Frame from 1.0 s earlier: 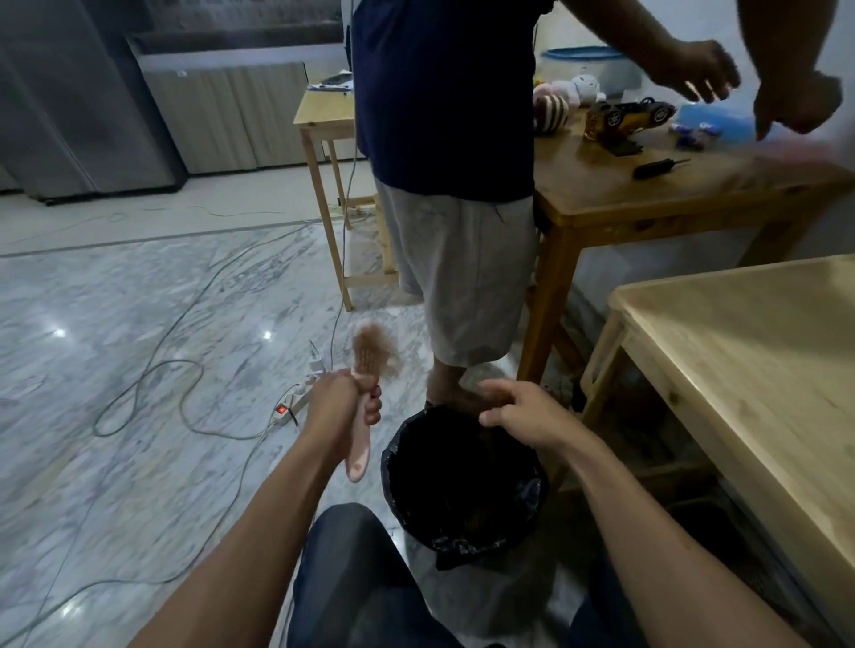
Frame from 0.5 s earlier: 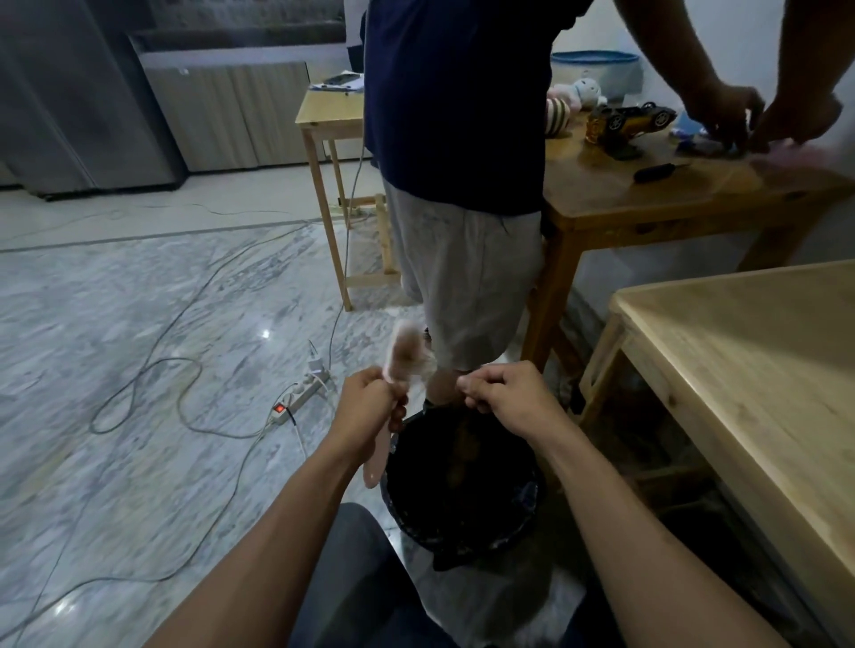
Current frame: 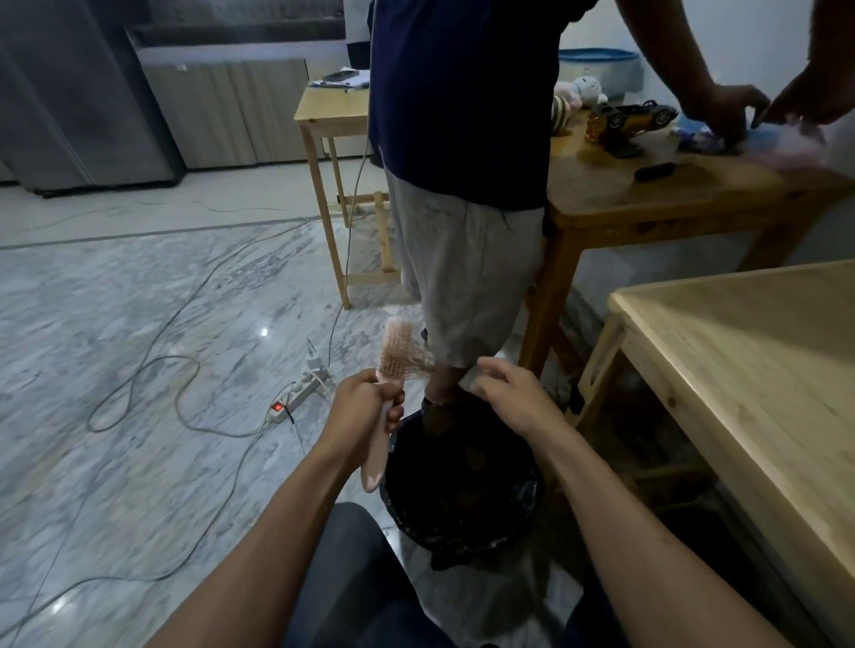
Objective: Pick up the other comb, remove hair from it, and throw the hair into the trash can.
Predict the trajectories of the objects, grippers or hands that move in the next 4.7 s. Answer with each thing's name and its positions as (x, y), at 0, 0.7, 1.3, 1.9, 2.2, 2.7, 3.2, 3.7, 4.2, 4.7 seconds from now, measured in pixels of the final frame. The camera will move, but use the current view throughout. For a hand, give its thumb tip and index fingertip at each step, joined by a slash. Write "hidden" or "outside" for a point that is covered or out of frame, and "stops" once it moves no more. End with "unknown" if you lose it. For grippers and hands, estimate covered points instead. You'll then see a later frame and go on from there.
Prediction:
pink hairbrush: (386, 394) (379, 394) (403, 390) (438, 380) (399, 379) (401, 386) (390, 378) (423, 369) (414, 364) (417, 376)
clump of brown hair: (412, 358) (388, 362) (415, 362) (459, 380) (470, 501) stops
left hand: (397, 389)/(388, 392) (390, 389)/(385, 384) (413, 389)/(407, 387) (449, 386)/(455, 379) (401, 384)/(408, 382) (404, 398)/(409, 391) (390, 383)/(398, 368) (417, 382)/(431, 364) (409, 376)/(424, 363) (415, 382)/(423, 367)
right hand: (466, 376)/(472, 355) (470, 391)/(468, 363) (474, 372)/(475, 387) (459, 393)/(444, 369) (479, 376)/(473, 399) (467, 389)/(474, 359) (486, 368)/(483, 381) (470, 341)/(464, 349) (489, 379)/(475, 379) (467, 363)/(474, 354)

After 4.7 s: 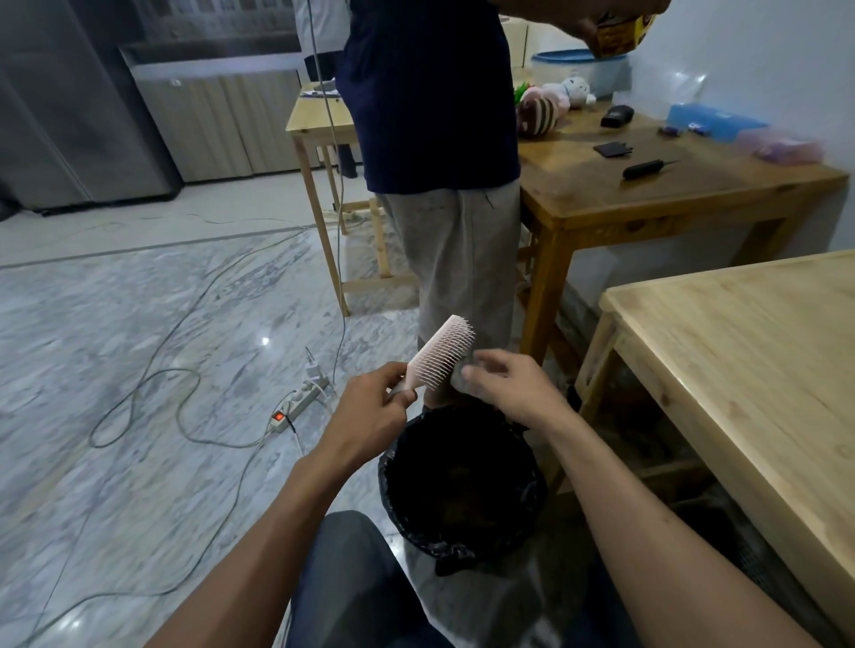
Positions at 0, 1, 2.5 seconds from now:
pink hairbrush: (412, 382) (433, 383) outside
left hand: (409, 389)/(417, 373) (428, 392)/(444, 392) outside
right hand: (461, 367)/(469, 358) (472, 331)/(467, 340) outside

